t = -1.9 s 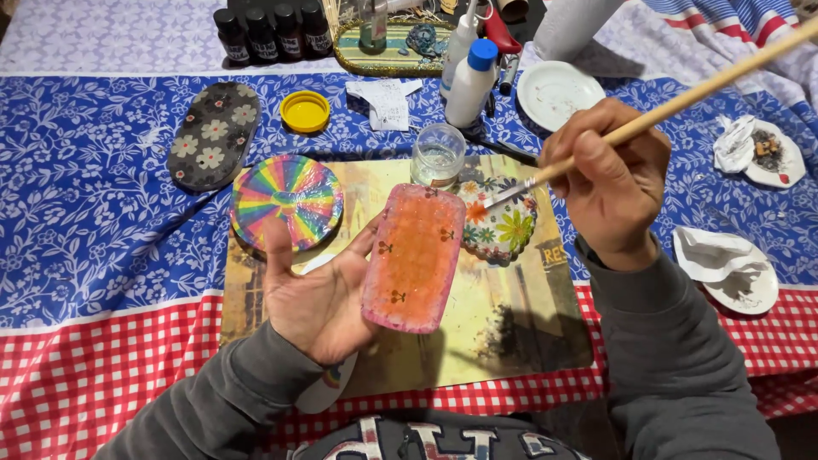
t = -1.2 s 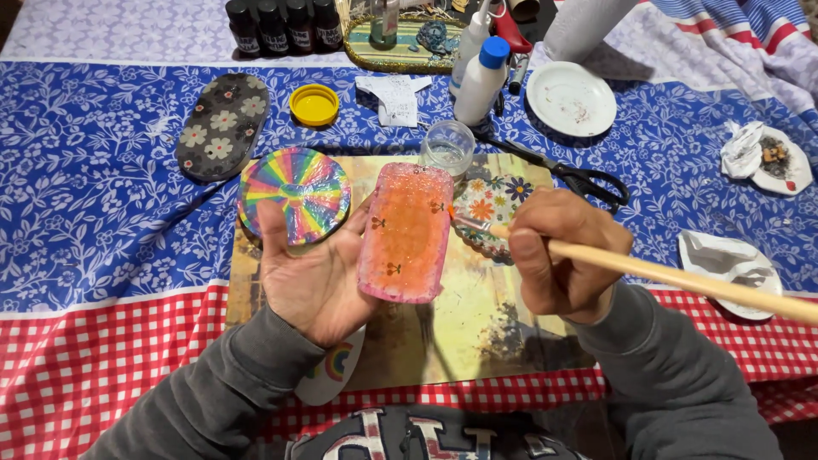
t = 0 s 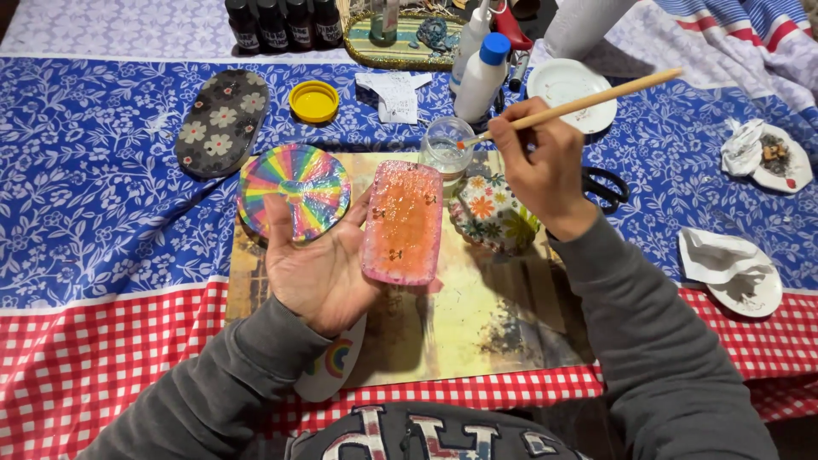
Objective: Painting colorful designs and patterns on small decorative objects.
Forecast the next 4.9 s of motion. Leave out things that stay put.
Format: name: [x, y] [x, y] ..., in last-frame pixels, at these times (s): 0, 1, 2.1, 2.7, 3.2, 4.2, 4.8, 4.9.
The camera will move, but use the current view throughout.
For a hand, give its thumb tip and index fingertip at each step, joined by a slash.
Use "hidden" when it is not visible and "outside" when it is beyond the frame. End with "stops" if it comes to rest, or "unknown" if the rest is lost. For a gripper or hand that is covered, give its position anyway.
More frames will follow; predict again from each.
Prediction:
long wooden paintbrush: [560, 111] [553, 105] [546, 120] [581, 168] [575, 257] [570, 224] [591, 178] [577, 193]
right hand: [493, 120]/[502, 124] [516, 109]/[510, 111] [524, 113]/[519, 117] [498, 190]/[499, 200] [468, 256]/[478, 261] [478, 221]/[483, 229] [503, 178]/[508, 193] [496, 211]/[499, 225]

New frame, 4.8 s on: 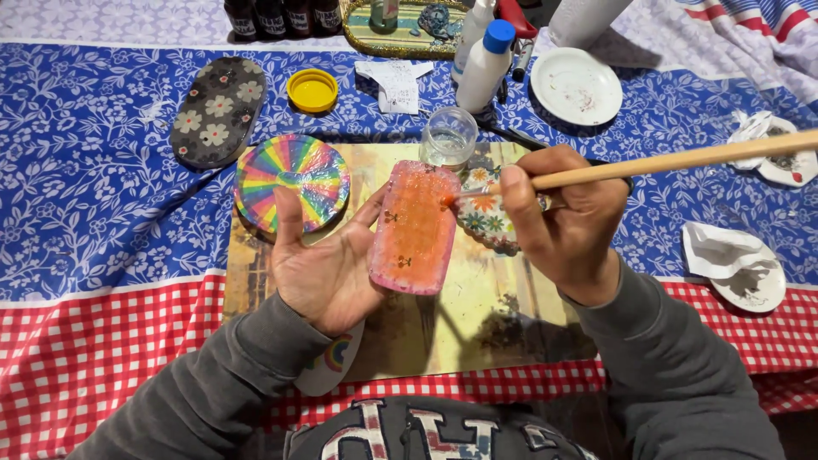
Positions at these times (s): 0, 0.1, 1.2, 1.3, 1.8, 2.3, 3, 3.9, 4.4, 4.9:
pink and orange rectangular plaque: [414, 227] [414, 228] [434, 249] [434, 251] [434, 251] [428, 245] [434, 252] [402, 214] [398, 211] [411, 226]
long wooden paintbrush: [603, 172] [588, 188] [578, 140] [587, 139] [592, 151] [611, 165] [583, 139] [603, 144] [585, 203] [586, 203]
left hand: [274, 187]/[412, 177] [275, 186]/[412, 174] [299, 195]/[438, 197] [303, 197]/[440, 200] [302, 196]/[440, 200] [286, 194]/[428, 194] [292, 195]/[438, 200] [250, 188]/[395, 163] [249, 185]/[388, 163] [270, 186]/[409, 171]
right hand: [512, 172]/[516, 187] [504, 205]/[506, 220] [502, 158]/[505, 171] [504, 148]/[507, 159] [510, 163]/[511, 174] [538, 163]/[533, 171] [520, 143]/[517, 155] [547, 148]/[540, 165] [505, 210]/[502, 220] [490, 210]/[492, 219]

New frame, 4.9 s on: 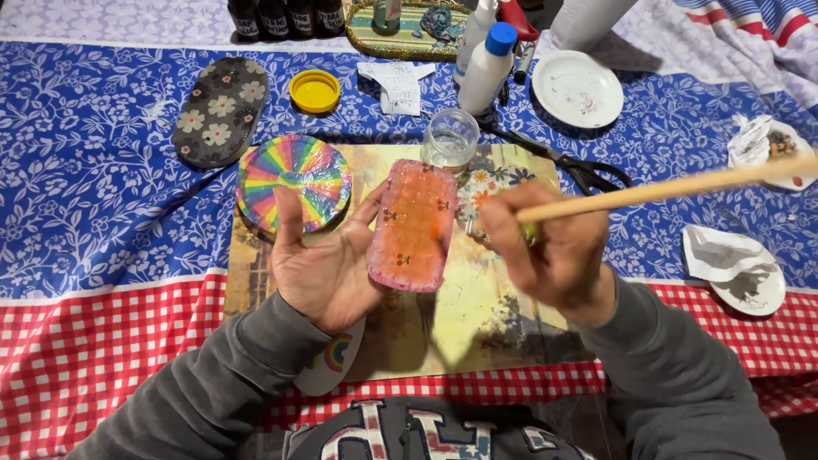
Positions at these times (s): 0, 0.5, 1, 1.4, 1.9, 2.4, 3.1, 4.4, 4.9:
pink and orange rectangular plaque: [413, 226] [422, 238] [429, 242] [429, 248] [416, 229] [410, 223] [411, 225] [408, 221] [422, 238]
long wooden paintbrush: [588, 204] [575, 230] [548, 247] [545, 232] [541, 288] [538, 284] [534, 196] [597, 266] [607, 239]
left hand: [273, 185]/[411, 171] [284, 189]/[426, 186] [298, 197]/[433, 194] [303, 196]/[434, 195] [289, 190]/[416, 183] [280, 192]/[408, 176] [276, 193]/[406, 174] [261, 191]/[403, 171] [278, 188]/[426, 188]
right hand: [493, 210]/[494, 220] [476, 233]/[481, 238] [458, 258]/[460, 263] [464, 211]/[473, 201] [450, 279]/[452, 276] [456, 286]/[448, 285] [467, 212]/[462, 221] [522, 247]/[513, 243] [532, 205]/[528, 205]

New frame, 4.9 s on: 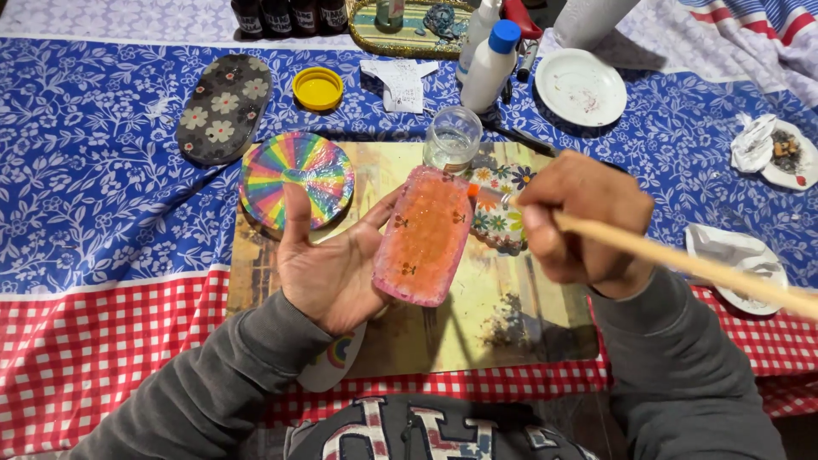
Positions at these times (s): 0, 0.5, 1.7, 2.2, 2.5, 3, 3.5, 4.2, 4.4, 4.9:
pink and orange rectangular plaque: [424, 235] [428, 242] [434, 248] [438, 253] [439, 250] [417, 222] [390, 197] [392, 200] [391, 202] [387, 192]
long wooden paintbrush: [611, 236] [592, 234] [578, 251] [590, 175] [602, 126] [618, 125] [601, 167] [593, 222] [580, 221] [630, 159]
left hand: [281, 185]/[428, 185] [294, 185]/[433, 190] [308, 189]/[442, 197] [310, 192]/[443, 203] [304, 189]/[442, 199] [259, 178]/[413, 166] [237, 177]/[378, 148] [235, 176]/[382, 148] [239, 177]/[383, 152] [242, 160]/[367, 146]
right hand: [535, 202]/[531, 202] [517, 193]/[514, 191] [486, 234]/[488, 232] [507, 179]/[497, 179] [531, 131]/[524, 146] [563, 118]/[548, 142] [543, 152]/[534, 165] [527, 199]/[519, 209] [513, 223]/[504, 236] [596, 139]/[575, 160]

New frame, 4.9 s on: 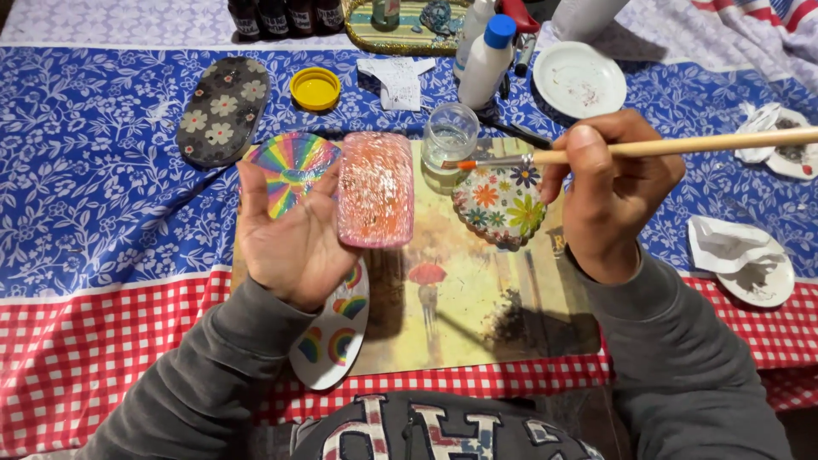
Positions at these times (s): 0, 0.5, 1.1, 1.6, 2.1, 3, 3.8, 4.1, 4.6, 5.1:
pink and orange rectangular plaque: [376, 189] [245, 173] [183, 221] stops
long wooden paintbrush: [620, 151] [640, 147] [630, 148] [627, 153] [630, 152] [530, 67] [564, 68] [557, 85] [552, 93] [548, 93]
white oval plaque with rainbows: [331, 322] [331, 322] [331, 322] [331, 322] [331, 322] [366, 314] [423, 232] [418, 243] [417, 263] [405, 255]
left hand: [236, 162]/[360, 146] [77, 165]/[234, 133] [28, 179]/[163, 190] [98, 158]/[169, 196] [349, 305]/[283, 253] [355, 295]/[364, 265] [362, 203]/[419, 200] [354, 217]/[420, 219] [365, 238]/[415, 234] [366, 235]/[415, 238]
right hand: [585, 132]/[566, 154] [610, 123]/[594, 147] [603, 123]/[591, 149] [598, 130]/[582, 153] [596, 130]/[582, 154] [487, 70]/[491, 81] [518, 70]/[509, 91] [523, 93]/[514, 99] [529, 89]/[521, 104] [521, 92]/[514, 102]

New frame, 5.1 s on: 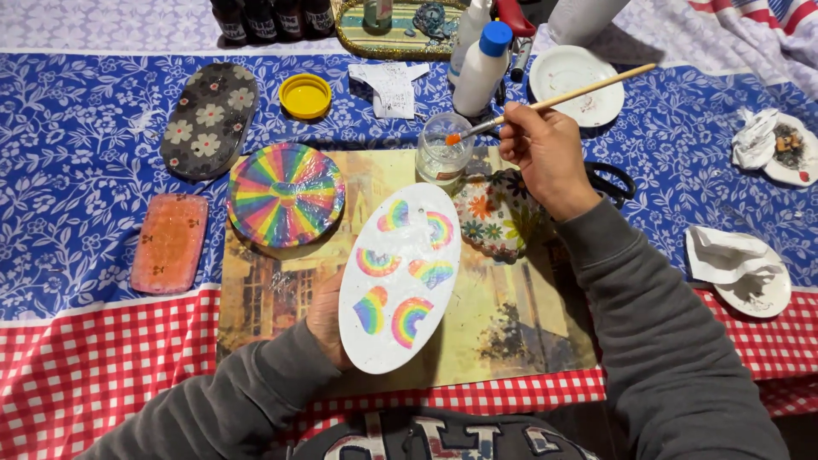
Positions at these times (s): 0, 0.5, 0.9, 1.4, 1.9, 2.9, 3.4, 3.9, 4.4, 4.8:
long wooden paintbrush: [542, 106] [541, 114] [551, 107] [546, 116] [548, 121] [534, 307] [503, 330] [514, 306] [517, 316] [542, 275]
white oval plaque with rainbows: [400, 277] [404, 287] [409, 292] [411, 292] [404, 286] [406, 286] [408, 288] [409, 288] [400, 280] [398, 278]
left hand: [360, 251]/[410, 253] [370, 262]/[419, 260] [371, 261]/[418, 256] [376, 261]/[422, 257] [376, 253]/[422, 249] [378, 256]/[422, 249] [376, 255]/[423, 251] [379, 256]/[421, 249] [367, 246]/[416, 244] [368, 249]/[412, 244]
right hand: [515, 105]/[508, 115] [520, 110]/[511, 111] [518, 104]/[516, 118] [518, 105]/[517, 122] [533, 112]/[529, 135] [450, 280]/[460, 285] [426, 306]/[436, 304] [429, 293]/[441, 293] [424, 308]/[435, 306] [444, 266]/[454, 267]

